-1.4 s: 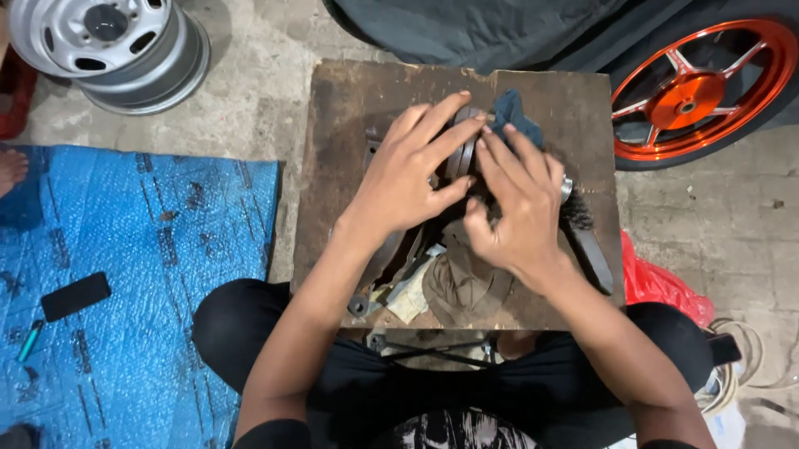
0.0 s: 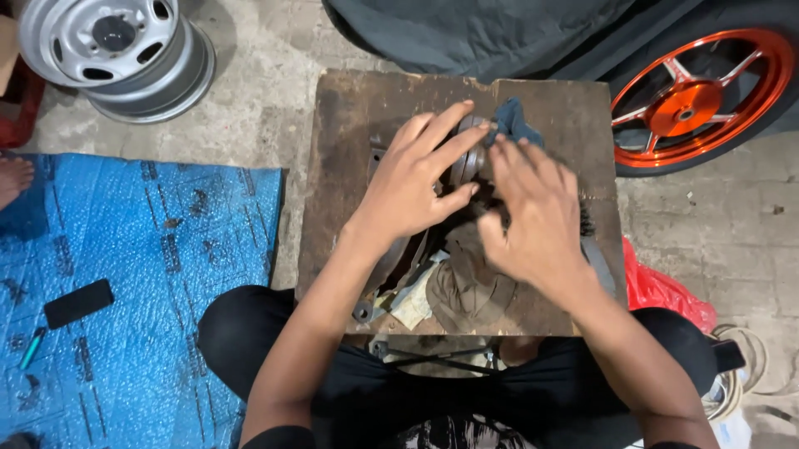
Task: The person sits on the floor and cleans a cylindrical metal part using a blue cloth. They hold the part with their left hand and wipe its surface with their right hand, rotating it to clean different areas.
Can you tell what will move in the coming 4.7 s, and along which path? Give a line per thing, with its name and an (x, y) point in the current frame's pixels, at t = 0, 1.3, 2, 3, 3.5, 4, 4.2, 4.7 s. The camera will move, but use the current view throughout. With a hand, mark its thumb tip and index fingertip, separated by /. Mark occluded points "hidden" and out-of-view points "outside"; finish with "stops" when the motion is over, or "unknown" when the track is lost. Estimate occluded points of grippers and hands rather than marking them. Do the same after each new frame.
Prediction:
right hand: (490, 211)/(492, 150) (495, 195)/(488, 141) (497, 205)/(490, 153) (502, 205)/(501, 154) (498, 202)/(498, 148) (496, 203)/(502, 143) (497, 200)/(501, 142) (484, 212)/(505, 159)

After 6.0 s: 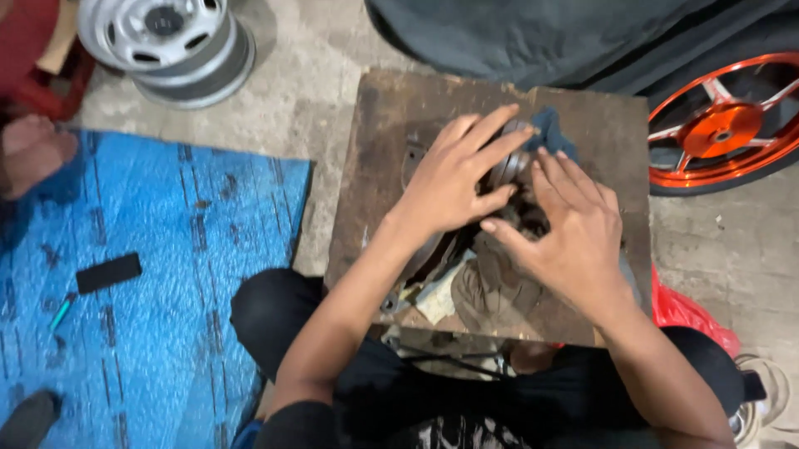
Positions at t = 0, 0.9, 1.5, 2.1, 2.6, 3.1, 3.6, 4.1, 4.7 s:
right hand: (487, 225)/(530, 166) (491, 208)/(534, 154) (477, 230)/(541, 154) (481, 226)/(535, 151) (498, 212)/(542, 147) (486, 222)/(537, 144) (487, 218)/(543, 141) (487, 212)/(543, 134) (490, 225)/(535, 146)

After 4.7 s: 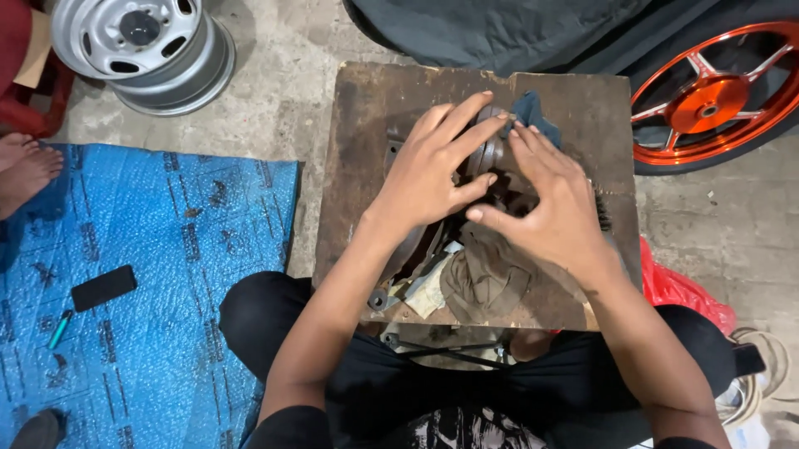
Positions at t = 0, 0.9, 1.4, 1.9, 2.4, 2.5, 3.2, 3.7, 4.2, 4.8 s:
right hand: (470, 215)/(510, 131) (475, 196)/(522, 123) (480, 199)/(527, 118) (461, 210)/(518, 131) (464, 209)/(516, 130) (463, 203)/(518, 129) (465, 208)/(521, 143) (464, 216)/(529, 144) (465, 219)/(520, 131) (469, 215)/(518, 143)

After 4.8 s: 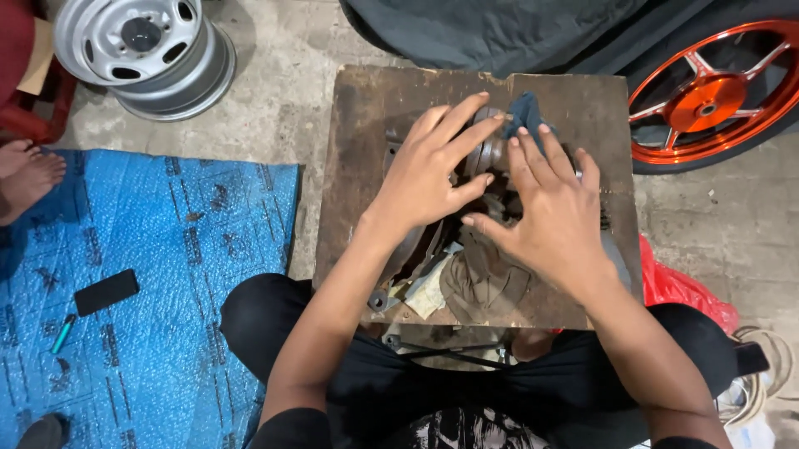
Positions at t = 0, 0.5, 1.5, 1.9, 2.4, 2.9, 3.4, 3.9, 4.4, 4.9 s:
right hand: (467, 215)/(515, 143) (466, 216)/(511, 134) (482, 212)/(522, 133) (469, 227)/(515, 142) (466, 226)/(516, 141) (464, 219)/(517, 131) (464, 217)/(512, 129) (460, 210)/(512, 125) (463, 217)/(515, 134) (462, 227)/(512, 142)

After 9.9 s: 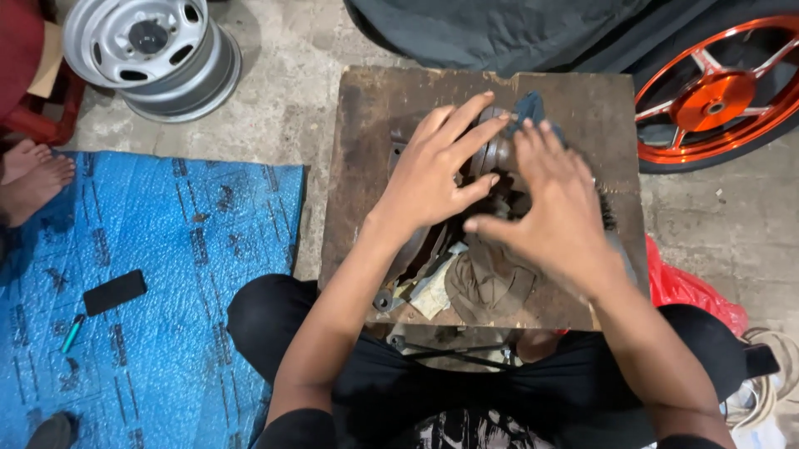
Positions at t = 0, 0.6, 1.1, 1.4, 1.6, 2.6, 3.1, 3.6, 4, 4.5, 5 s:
right hand: (464, 223)/(517, 127) (460, 234)/(515, 135) (475, 224)/(520, 127) (469, 239)/(516, 134) (467, 232)/(514, 128) (468, 233)/(517, 129) (480, 229)/(522, 129) (483, 225)/(528, 130) (487, 232)/(530, 134) (498, 229)/(539, 137) (504, 227)/(546, 143)

